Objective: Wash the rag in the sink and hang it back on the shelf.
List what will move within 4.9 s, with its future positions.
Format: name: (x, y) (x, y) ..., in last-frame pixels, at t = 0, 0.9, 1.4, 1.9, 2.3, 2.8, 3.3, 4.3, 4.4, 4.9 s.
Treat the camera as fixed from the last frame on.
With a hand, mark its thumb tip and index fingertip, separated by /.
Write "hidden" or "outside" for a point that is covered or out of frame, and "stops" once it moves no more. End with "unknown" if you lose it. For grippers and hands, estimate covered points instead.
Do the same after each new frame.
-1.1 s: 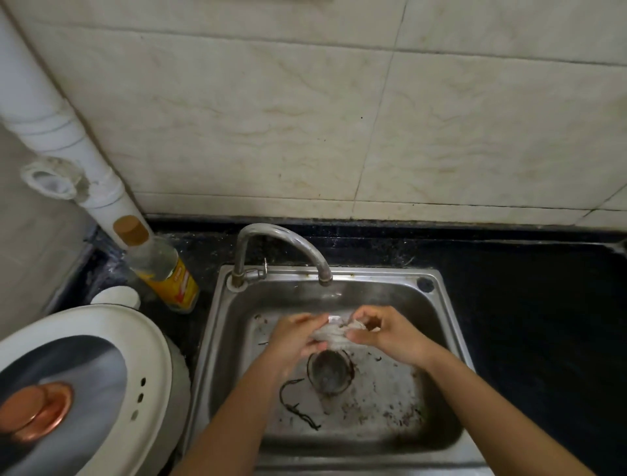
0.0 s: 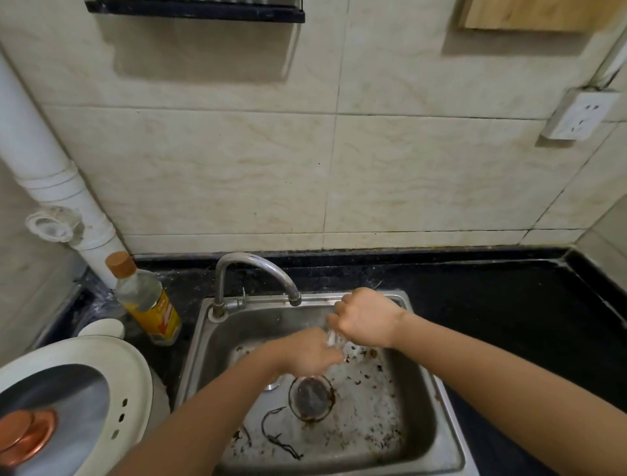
white cloth rag: (333, 337) (334, 303) (327, 328) (326, 312) (327, 289) (325, 264) (325, 262) (330, 250) (328, 257) (323, 264)
left hand: (341, 356)/(323, 364) (345, 341)/(324, 333) (326, 329)/(310, 335) (319, 310)/(314, 301) (318, 276)/(319, 295) (301, 249)/(309, 253) (289, 257)/(298, 262) (302, 228)/(309, 236) (306, 228)/(313, 236) (298, 224)/(323, 239)
right hand: (353, 325)/(348, 325) (331, 310)/(305, 277) (329, 323)/(341, 323) (331, 334)/(338, 327) (338, 299)/(331, 275) (348, 281)/(347, 267) (345, 252)/(344, 243) (352, 233)/(351, 221) (352, 259)/(351, 236) (322, 246)/(320, 238)

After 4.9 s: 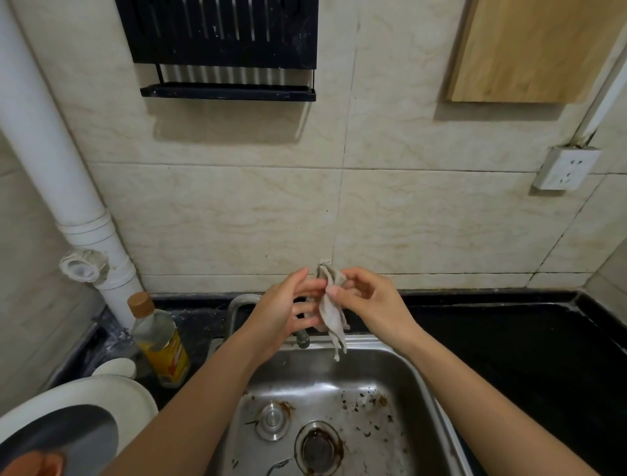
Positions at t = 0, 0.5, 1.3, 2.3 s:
white cloth rag: (331, 307) (310, 260) (238, 82) (240, 88)
left hand: (307, 269)/(331, 283) (276, 244)/(276, 246) (159, 38)/(158, 42) (184, 121)/(178, 76)
right hand: (330, 290)/(328, 282) (347, 226)/(343, 237) (309, 71)/(309, 67) (291, 105)/(285, 78)

